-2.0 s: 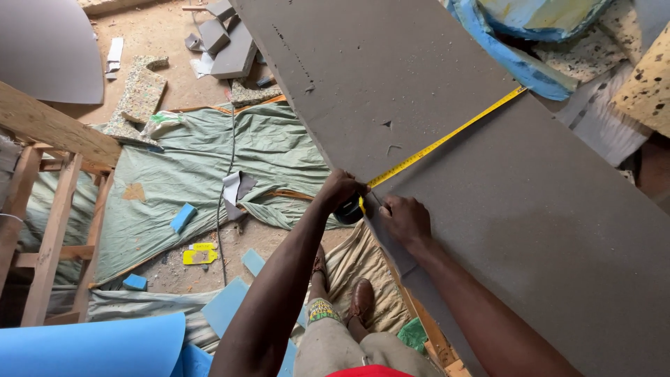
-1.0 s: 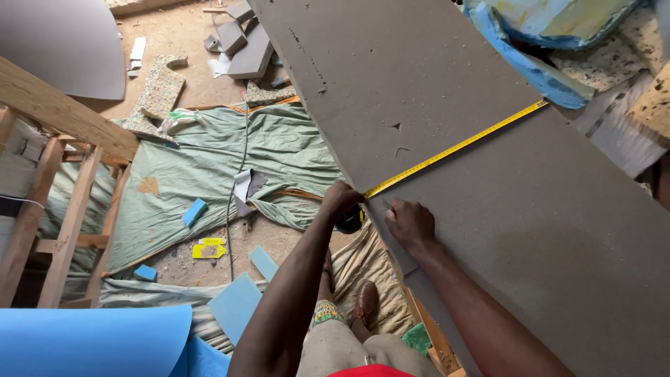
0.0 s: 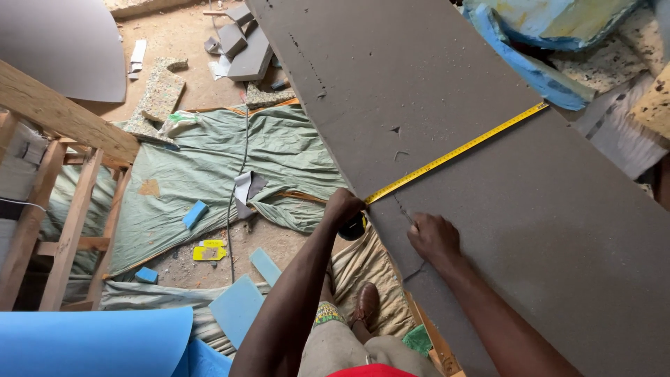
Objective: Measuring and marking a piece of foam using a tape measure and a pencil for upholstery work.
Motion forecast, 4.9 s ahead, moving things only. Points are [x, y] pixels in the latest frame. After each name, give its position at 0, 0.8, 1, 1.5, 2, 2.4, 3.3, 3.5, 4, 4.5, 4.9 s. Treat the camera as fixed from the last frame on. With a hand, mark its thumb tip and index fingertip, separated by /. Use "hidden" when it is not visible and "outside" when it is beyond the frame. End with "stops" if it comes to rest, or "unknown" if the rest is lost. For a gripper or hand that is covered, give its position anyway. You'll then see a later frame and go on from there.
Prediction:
black and yellow tape measure: [353, 226] [353, 233] [360, 238] [388, 271] [404, 311] [423, 336] [433, 367] [430, 368] outside outside outside
long thin metal blade: [408, 219] [425, 234] [423, 233] [429, 256] [447, 293] [474, 319] [498, 347] [494, 350] outside outside outside
left hand: [363, 208]/[359, 209] [365, 213]/[362, 216] [376, 222]/[372, 222] [404, 253]/[400, 252] [421, 295]/[413, 291] [440, 317]/[431, 313] [454, 355]/[449, 350] [452, 351]/[449, 346] [459, 363]/[456, 358] [463, 373]/[462, 370] outside
right hand: [416, 222]/[420, 234] [433, 242]/[438, 254] [429, 243]/[435, 254] [435, 262]/[441, 275] [453, 300]/[458, 313] [479, 325]/[483, 339] [506, 361]/[504, 358] [505, 364]/[498, 356] outside outside outside

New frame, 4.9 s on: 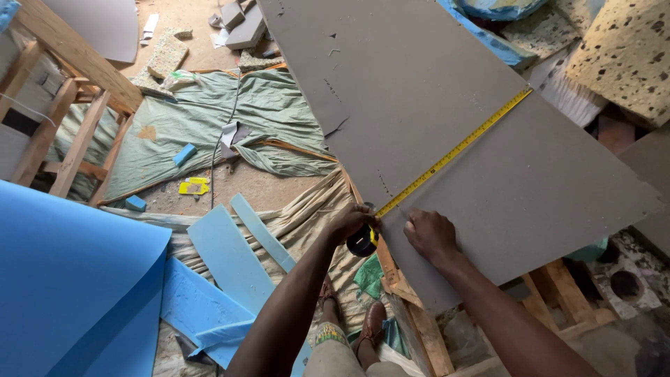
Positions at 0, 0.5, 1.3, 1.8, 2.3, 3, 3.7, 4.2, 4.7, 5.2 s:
black and yellow tape measure: [362, 242] [362, 255] [377, 276] [389, 288] [390, 296] [392, 297] [389, 288] [388, 291] [387, 287] [386, 285]
long thin metal blade: [404, 215] [413, 230] [425, 251] [434, 255] [440, 262] [448, 271] [438, 269] [434, 267] [440, 277] [455, 292]
left hand: [381, 222]/[382, 223] [383, 239]/[379, 236] [396, 259]/[403, 261] [413, 275]/[411, 261] [415, 281]/[413, 264] [412, 284]/[410, 279] [398, 268]/[393, 269] [403, 276]/[400, 275] [401, 272]/[398, 269] [403, 267]/[406, 272]
right hand: [413, 221]/[416, 230] [422, 234]/[424, 242] [435, 258]/[435, 265] [437, 266]/[436, 268] [443, 275]/[441, 277] [455, 282]/[461, 293] [446, 278]/[448, 287] [443, 276]/[444, 285] [451, 289]/[455, 299] [458, 301]/[466, 308]

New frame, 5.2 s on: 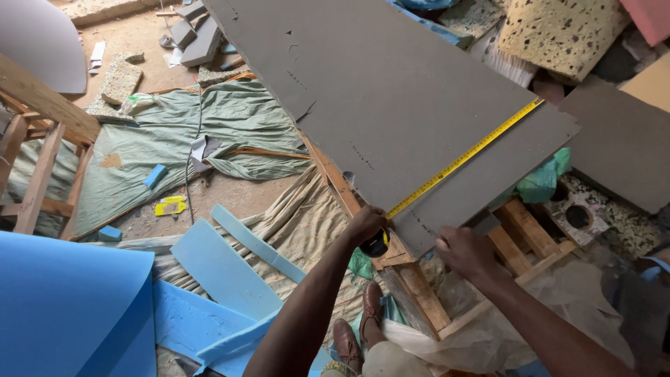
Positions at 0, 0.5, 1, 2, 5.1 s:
large gray foam sheet: [377, 80] [377, 80] [388, 73] [360, 46] outside
black and yellow tape measure: [375, 243] [377, 233] [363, 184] [282, 100] outside
long thin metal blade: [435, 235] [441, 220] [448, 196] [394, 12] [341, 92]
left hand: [388, 223]/[391, 228] [395, 209]/[397, 216] [366, 159]/[363, 168] [284, 72]/[273, 95] outside
right hand: [440, 240]/[447, 247] [446, 224]/[452, 235] [431, 141]/[431, 138] [392, 17]/[395, 13] [320, 31]/[322, 37]

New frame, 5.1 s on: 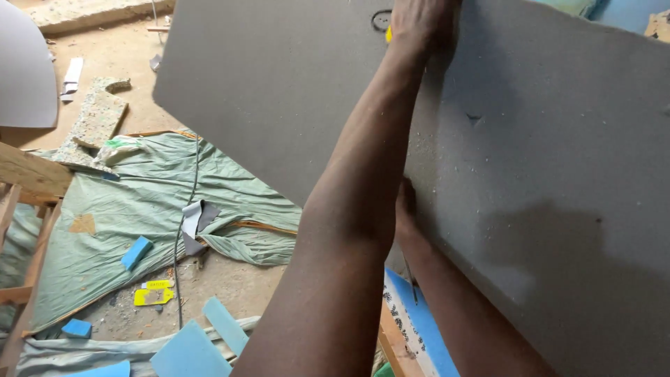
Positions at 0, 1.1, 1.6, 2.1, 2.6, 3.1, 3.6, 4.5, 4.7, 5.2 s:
large gray foam sheet: [482, 147] [439, 160] [431, 172] [416, 168] [429, 110] [401, 162] [385, 165] [396, 195] stops
black and yellow tape measure: [390, 32] [336, 236] [336, 227] [326, 240] [263, 151] [271, 174] [258, 179] [295, 154] [285, 139] [198, 67]
long thin metal blade: [410, 281] [417, 237] [428, 114] hidden hidden hidden [494, 159] hidden hidden [304, 34]
left hand: [434, 22]/outside [350, 188]/[325, 211] [341, 191]/[328, 204] [331, 200]/[315, 212] [277, 105]/[268, 90] [287, 152]/[277, 147] [286, 150]/[259, 141] [307, 83]/[305, 107] [298, 78]/[295, 99] [223, 47]/[231, 54]
right hand: [382, 176]/[381, 174] [386, 179]/[394, 167] [432, 126]/[429, 134] [480, 63]/[496, 66] [521, 7]/[525, 20] [495, 104]/[502, 103] [422, 117]/[429, 112] [310, 130]/[307, 141] [291, 116]/[293, 118] [276, 12]/[279, 15]

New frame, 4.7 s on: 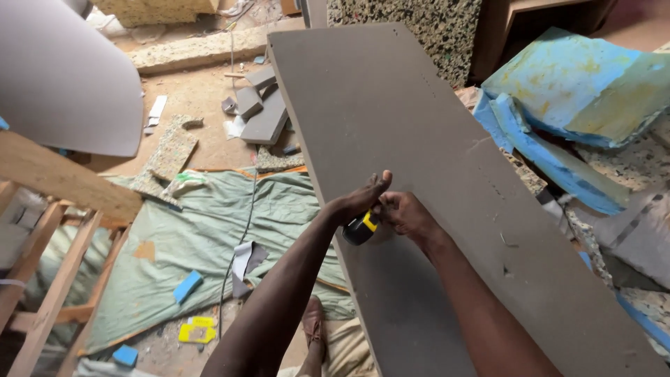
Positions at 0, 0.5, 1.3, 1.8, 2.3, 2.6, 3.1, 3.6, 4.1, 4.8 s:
black and yellow tape measure: [361, 227] [284, 147] [298, 65] [281, 48] [273, 41] [272, 42] [276, 41] [283, 42] [247, 70] [255, 74]
long thin metal blade: hidden [389, 126] [364, 42] [388, 32] [397, 49] [398, 52] [404, 57] [391, 33] [400, 34] [397, 28]
left hand: [382, 170]/[369, 179] [311, 132]/[316, 137] [317, 47]/[321, 56] [299, 34]/[304, 44] [294, 27]/[296, 38] [295, 29]/[296, 39] [297, 28]/[298, 37] [300, 29]/[303, 39] [270, 40]/[270, 51] [268, 51]/[268, 55]
right hand: [374, 211]/[375, 212] [364, 102]/[367, 105] [360, 44]/[363, 53] [386, 32]/[387, 42] [376, 28]/[375, 25] [376, 34]/[378, 31] [382, 28]/[380, 34] [388, 38]/[391, 44] [403, 34]/[402, 37] [398, 30]/[402, 34]

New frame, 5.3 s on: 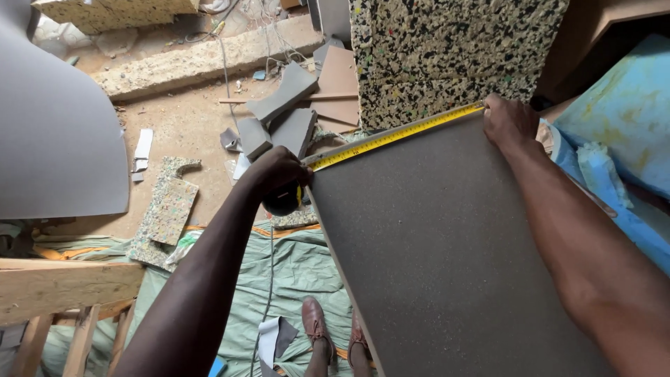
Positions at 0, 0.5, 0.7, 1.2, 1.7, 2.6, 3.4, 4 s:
black and yellow tape measure: [284, 199] [287, 212] [288, 207] [295, 224] [312, 256] [346, 325] outside outside
long thin metal blade: [536, 143] [599, 190] [488, 108] [496, 136] [519, 166] hidden [603, 304] outside
left hand: [308, 181]/[307, 178] [317, 189]/[311, 197] [314, 183]/[306, 191] [320, 201]/[313, 207] [336, 242]/[324, 241] [369, 325]/[361, 313] outside outside
right hand: [486, 113]/[488, 112] [500, 126]/[495, 130] [497, 111]/[493, 117] [509, 140]/[502, 144] [530, 173]/[522, 178] [573, 243]/[567, 247] [623, 318]/[608, 316] outside

